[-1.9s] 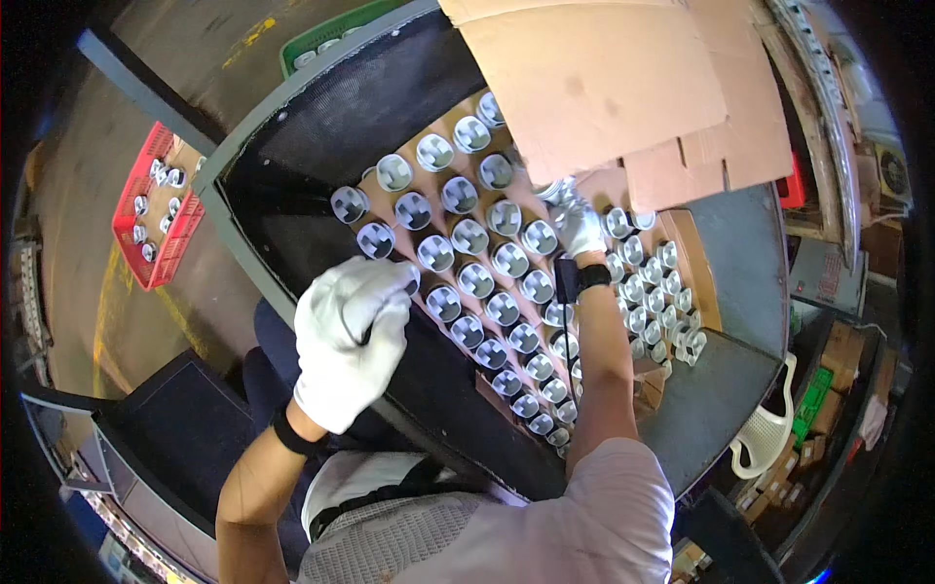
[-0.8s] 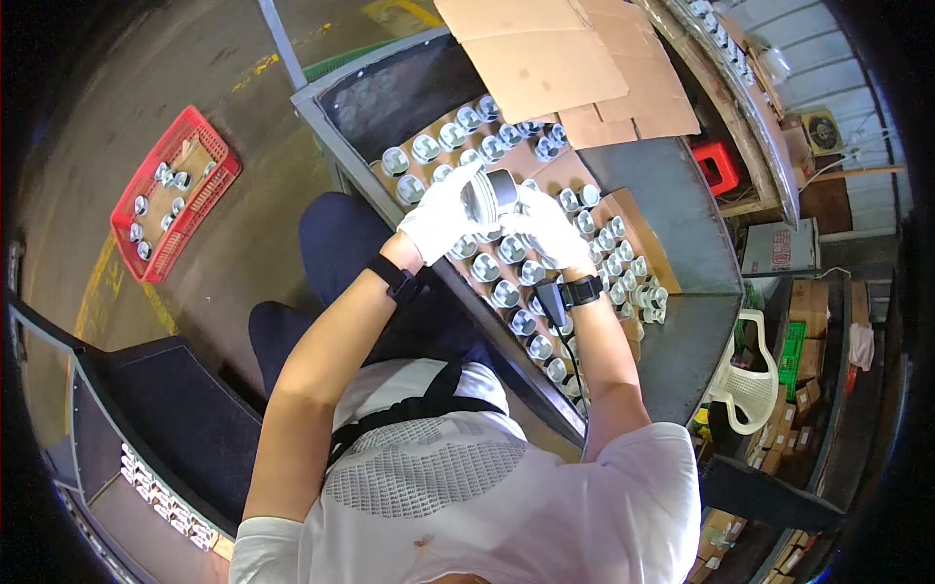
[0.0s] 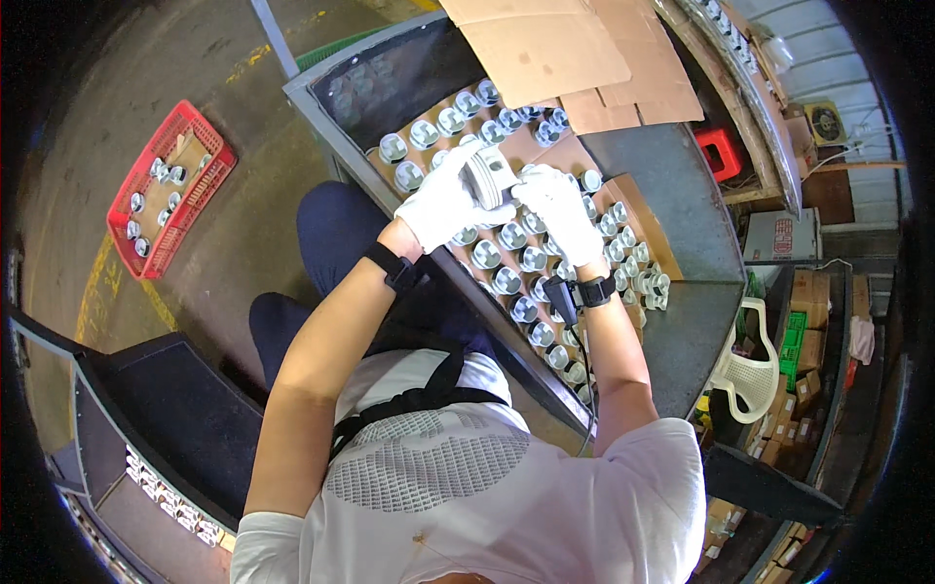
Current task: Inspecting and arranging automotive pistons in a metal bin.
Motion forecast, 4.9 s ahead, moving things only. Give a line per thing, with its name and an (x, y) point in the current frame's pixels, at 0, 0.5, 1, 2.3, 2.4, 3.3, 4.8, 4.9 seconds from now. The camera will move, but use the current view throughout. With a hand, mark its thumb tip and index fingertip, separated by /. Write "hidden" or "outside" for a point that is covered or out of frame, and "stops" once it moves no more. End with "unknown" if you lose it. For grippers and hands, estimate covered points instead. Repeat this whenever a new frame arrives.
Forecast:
silver piston with dark skirt: hidden hidden hidden hidden hidden (517, 176) (492, 187) (490, 177)
left hand: (496, 196)/(498, 154) (511, 216)/(498, 157) (493, 195)/(494, 183) (450, 235)/(472, 203) (451, 239)/(472, 205) (460, 229)/(471, 204) (499, 186)/(498, 156) (507, 195)/(501, 151)
right hand: (524, 204)/(512, 189) (538, 175)/(530, 170) (496, 192)/(497, 182) (556, 166)/(562, 167) (549, 163)/(555, 163) (519, 189)/(523, 178) (517, 195)/(512, 183) (521, 200)/(515, 185)

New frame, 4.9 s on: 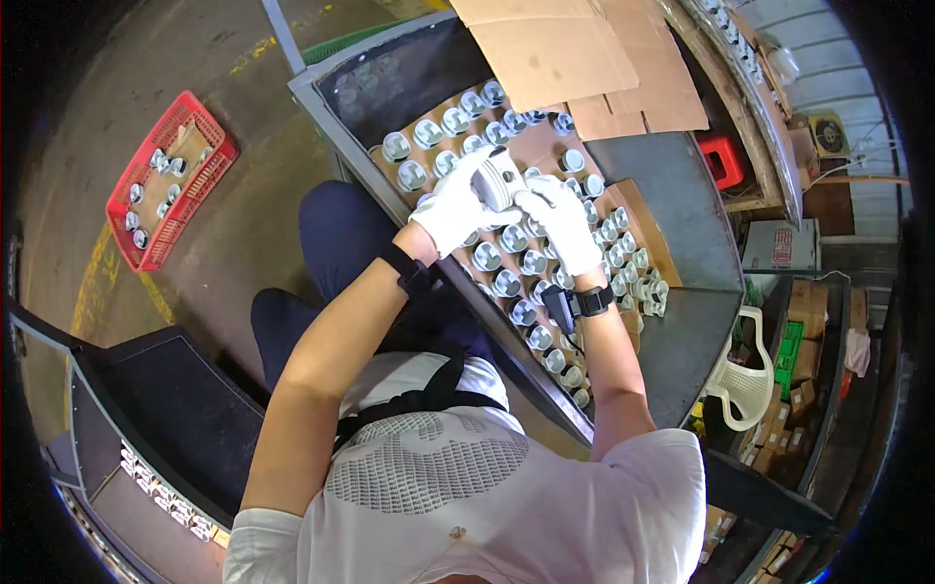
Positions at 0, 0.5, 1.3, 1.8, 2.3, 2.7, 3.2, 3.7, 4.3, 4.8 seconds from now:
silver piston with dark skirt: (495, 180) (510, 195) (501, 184) (517, 191) (526, 198) (534, 174) (525, 168) (535, 180) stops
left hand: (512, 199)/(507, 154) (518, 234)/(509, 170) (475, 158)/(501, 164) (493, 192)/(489, 163) (470, 197)/(477, 160) (449, 191)/(459, 170) (444, 197)/(460, 171) (435, 205)/(456, 177) (424, 215)/(445, 183) (424, 214)/(444, 183)
right hand: (526, 204)/(521, 189) (540, 174)/(528, 187) (556, 180)/(541, 185) (534, 207)/(507, 218) (523, 220)/(520, 224) (519, 180)/(521, 179) (516, 180)/(520, 179) (562, 148)/(565, 148) (544, 154)/(547, 153) (545, 160)/(547, 158)

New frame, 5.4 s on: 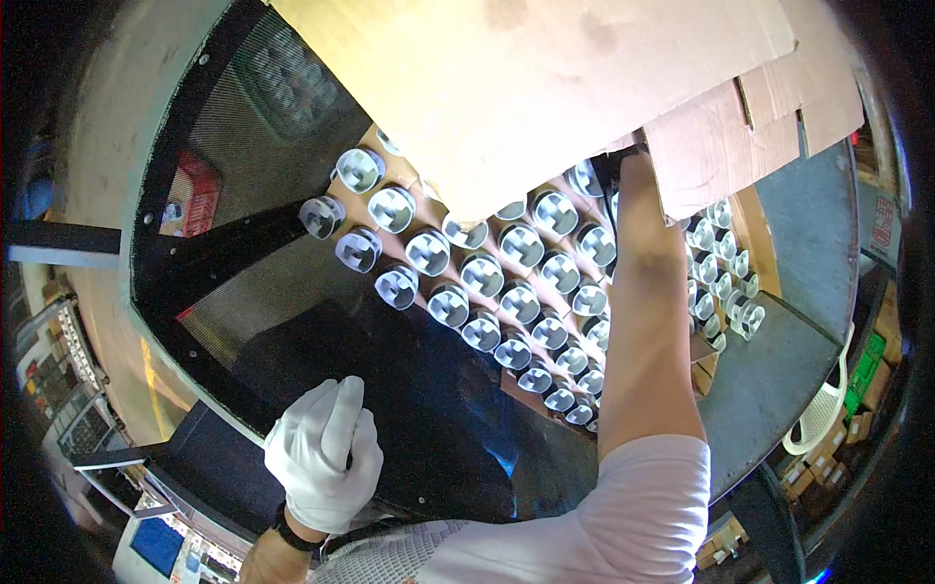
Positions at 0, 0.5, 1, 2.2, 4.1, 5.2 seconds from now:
silver piston with dark skirt: hidden hidden hidden (510, 349) (430, 371) (425, 414)
left hand: (349, 419)/(359, 387) (349, 421)/(359, 385) (349, 420)/(359, 384) (401, 412)/(356, 378) (385, 431)/(423, 351) (429, 448)/(426, 357)
right hand: (602, 104)/(606, 100) (599, 107)/(604, 103) (607, 103)/(611, 98) (489, 369)/(476, 324) (492, 357)/(469, 324) (453, 421)/(451, 407)

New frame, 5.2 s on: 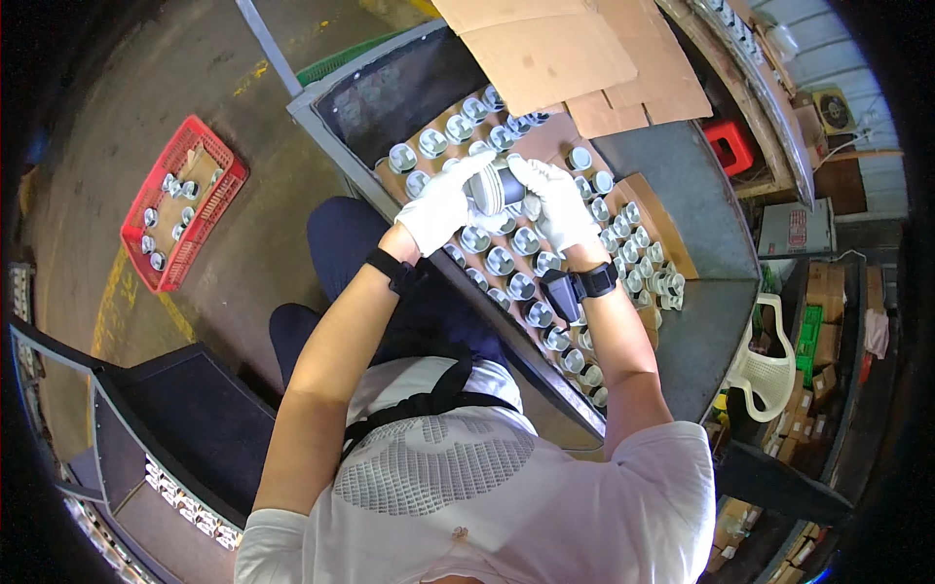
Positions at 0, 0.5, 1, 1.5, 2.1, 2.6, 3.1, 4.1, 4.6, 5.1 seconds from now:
silver piston with dark skirt: (495, 187) (477, 177) (484, 184) (506, 193) (509, 219) (538, 181) (556, 167) (536, 152) stops
silver piston with dark skirt: (391, 205) (391, 205) (391, 205) (391, 205) (391, 205) (391, 205) (391, 205) (388, 215) (387, 210) (474, 152)
left hand: (497, 204)/(497, 160) (494, 195)/(483, 161) (484, 215)/(474, 157) (490, 203)/(500, 171) (494, 201)/(500, 209) (463, 195)/(464, 167) (456, 202)/(459, 184) (454, 204)/(452, 191) (456, 202)/(451, 194) (462, 196)/(459, 195)
right hand: (517, 168)/(511, 175) (557, 172)/(542, 169) (541, 187)/(527, 174) (507, 214)/(479, 223) (507, 235)/(507, 223) (533, 195)/(534, 194) (548, 169)/(551, 170) (388, 222)/(392, 222) (385, 211)/(387, 211) (483, 181)/(479, 165)

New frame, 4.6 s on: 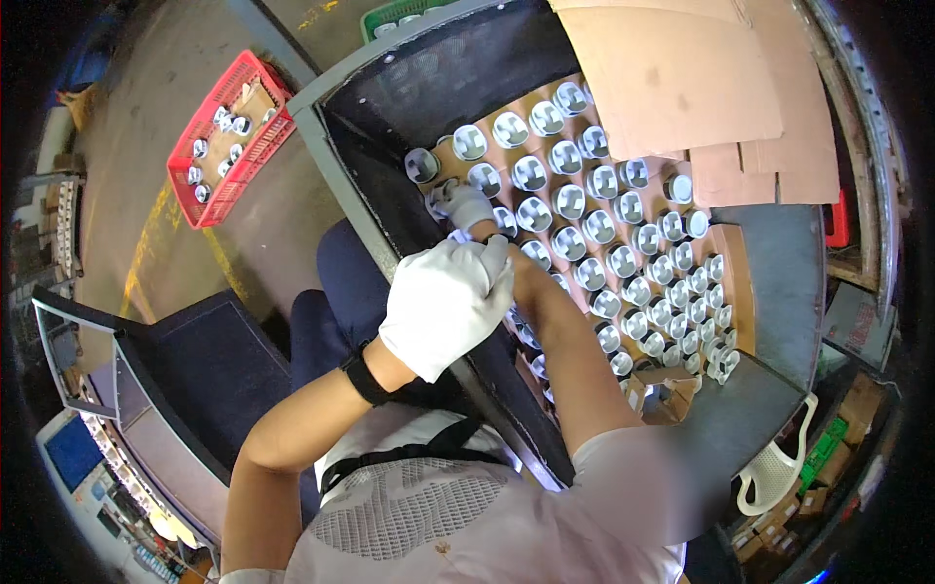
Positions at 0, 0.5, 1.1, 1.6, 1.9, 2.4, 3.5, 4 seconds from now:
silver piston with dark skirt: (441, 201) (550, 182) (557, 251) (550, 257) (538, 249) (546, 265) (532, 215) (457, 199)
left hand: (500, 267)/(497, 253) (509, 265)/(506, 258) (557, 323)/(582, 240) (550, 293)/(547, 195) (554, 284)/(559, 197) (552, 302)/(568, 215) (484, 193)/(487, 140) (430, 158)/(436, 134)
right hand: (440, 198)/(444, 197) (555, 214)/(556, 189) (582, 251)/(586, 220) (571, 276)/(566, 258) (571, 269)/(568, 245) (586, 227)/(569, 217) (559, 224)/(550, 203) (469, 192)/(468, 183)

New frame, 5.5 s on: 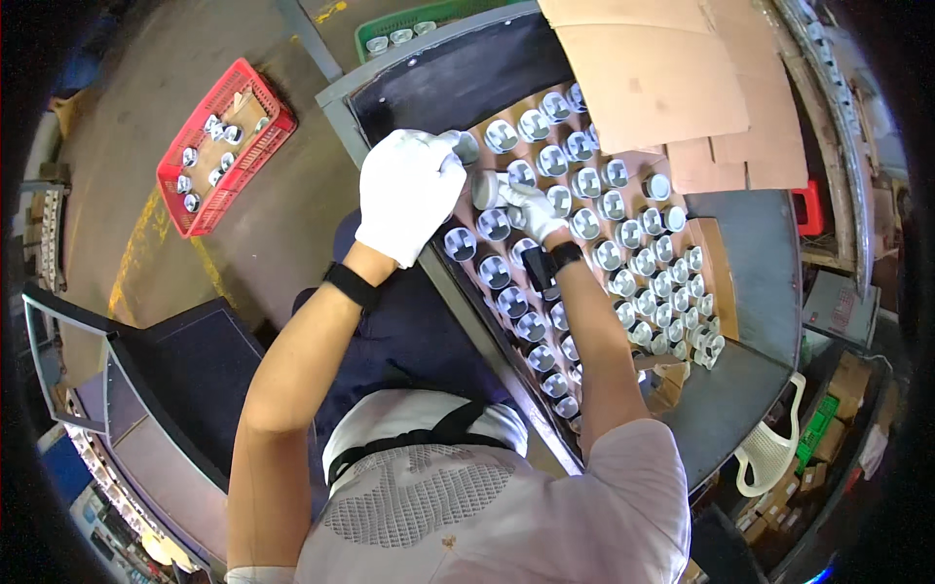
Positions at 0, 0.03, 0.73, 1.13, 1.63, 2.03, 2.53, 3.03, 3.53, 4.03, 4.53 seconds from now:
silver piston with dark skirt: (489, 190) (494, 190) (569, 207) (553, 231) (549, 229) (560, 249) (550, 238) (538, 235) (527, 188) (478, 190) (468, 188)
left hand: (452, 161)/(455, 143) (451, 160)/(454, 141) (543, 206)/(549, 175) (546, 214)/(564, 192) (554, 237)/(564, 184) (560, 284)/(578, 204) (557, 235)/(573, 205) (551, 247)/(565, 203) (448, 123)/(446, 94) (452, 150)/(458, 130) (444, 153)/(454, 133)
right hand: (504, 190)/(497, 190) (513, 190)/(503, 190) (580, 233)/(576, 207) (570, 244)/(563, 225) (578, 244)/(568, 225) (593, 225)/(578, 200) (633, 224)/(621, 206) (580, 243)/(570, 218) (543, 191)/(538, 184) (479, 182)/(483, 178) (468, 182)/(472, 178)

